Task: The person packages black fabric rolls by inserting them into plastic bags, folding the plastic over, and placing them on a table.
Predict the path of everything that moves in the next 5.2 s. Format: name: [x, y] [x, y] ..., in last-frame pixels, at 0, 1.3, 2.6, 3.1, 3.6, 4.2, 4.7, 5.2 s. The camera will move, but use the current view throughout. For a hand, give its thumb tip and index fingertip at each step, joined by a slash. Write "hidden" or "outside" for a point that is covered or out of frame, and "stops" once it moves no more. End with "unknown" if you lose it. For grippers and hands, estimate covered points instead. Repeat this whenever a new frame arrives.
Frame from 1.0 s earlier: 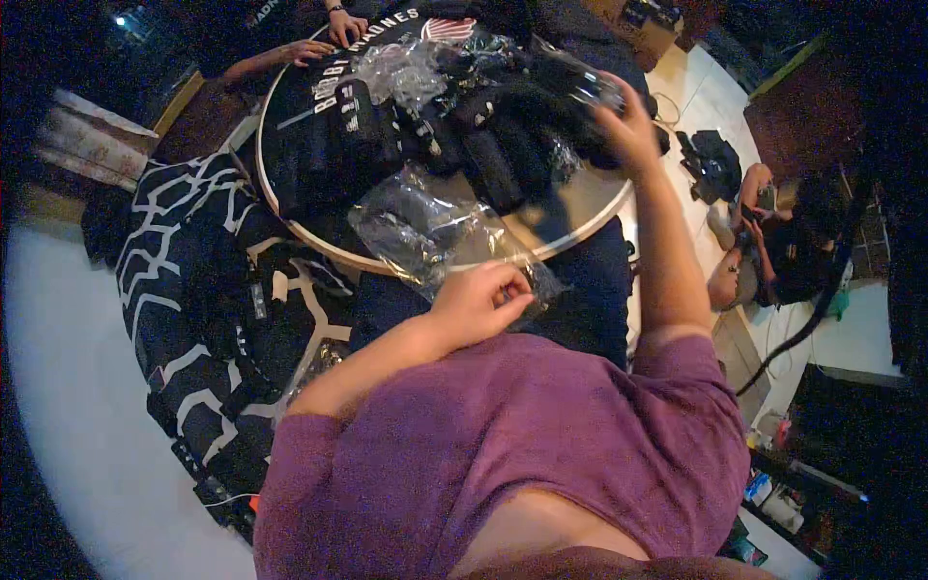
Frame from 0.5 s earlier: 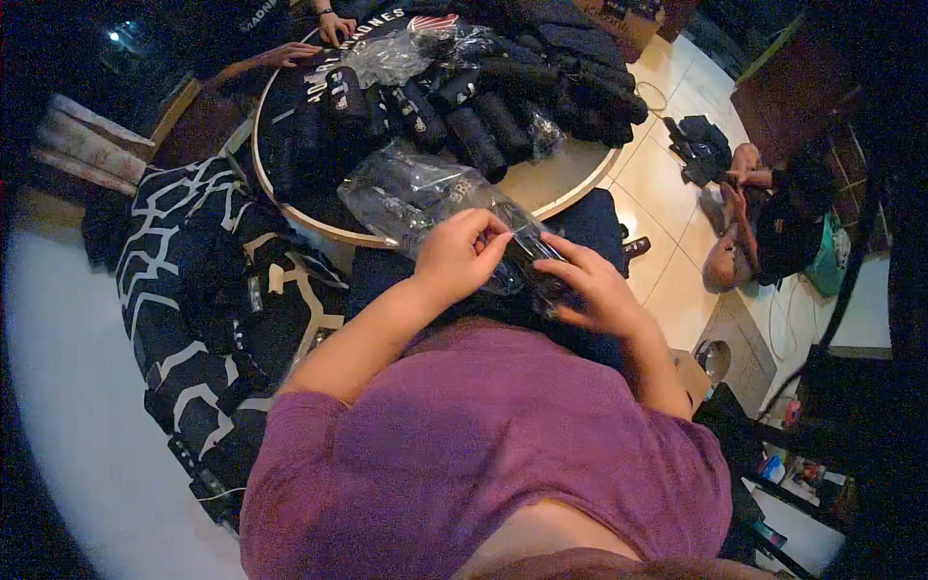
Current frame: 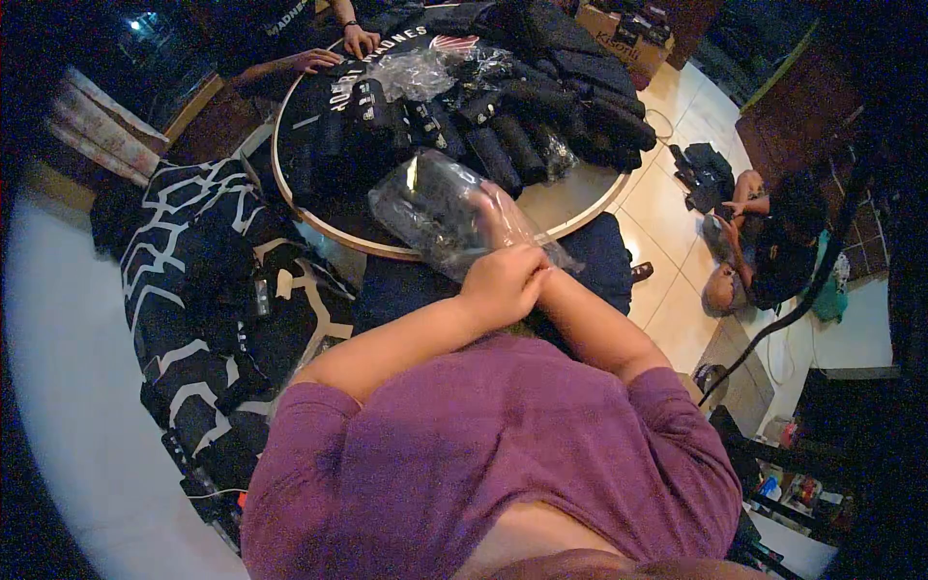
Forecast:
large clear plastic bag: [457, 220] [454, 223] [462, 220] [474, 234] [476, 246] stops
plastic-wrapped black fabric roll: [461, 210] [449, 196] [451, 181] stops
plastic-wrapped black fabric roll: hidden [468, 56] [491, 65] [657, 245] [603, 314] [585, 333] [589, 338] [589, 348]
left hand: [548, 274]/[540, 266] [453, 198]/[441, 166] [410, 205]/[401, 177] [532, 264]/[521, 228] [580, 267]/[578, 227] [588, 303]/[593, 262] [595, 318]/[597, 272] [591, 329]/[593, 284]
right hand: [484, 220]/[475, 192] [457, 259]/[444, 218] [502, 88]/[509, 63] [699, 278]/[687, 238] [626, 353]/[625, 310] [641, 235]/[631, 233] [662, 237]/[652, 239] [673, 238]/[660, 245]

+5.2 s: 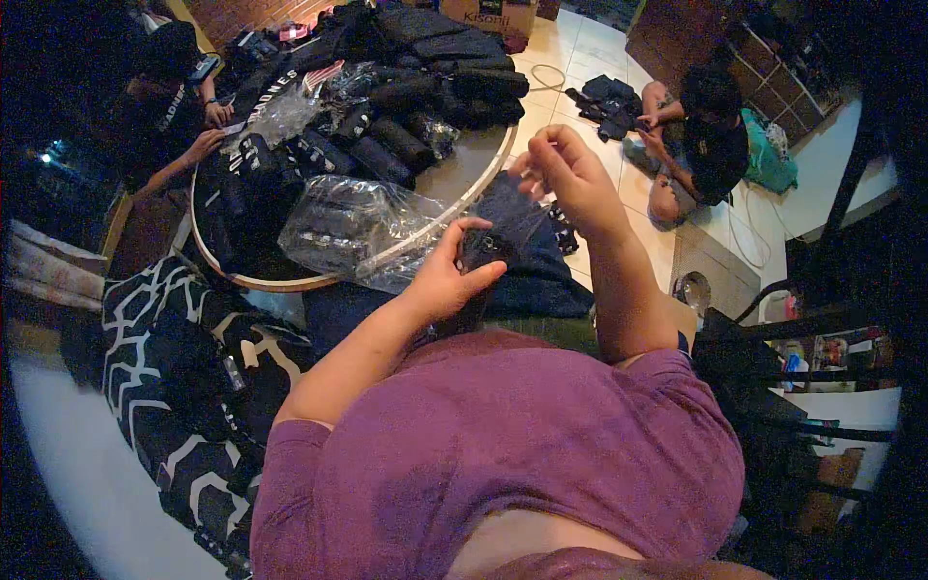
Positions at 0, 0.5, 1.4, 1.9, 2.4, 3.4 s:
plastic-wrapped black fabric roll: [476, 275] [474, 272] [469, 284] [459, 287] [541, 244] [422, 242]
left hand: [502, 269]/[488, 227] [503, 276]/[490, 233] [484, 284]/[464, 252] [471, 277]/[460, 249] [475, 259]/[442, 224] [443, 242]/[438, 241]
right hand: [532, 143]/[526, 156] [500, 186]/[543, 198] [465, 246]/[455, 251] [472, 259]/[466, 261] [530, 230]/[539, 213] [438, 252]/[417, 244]

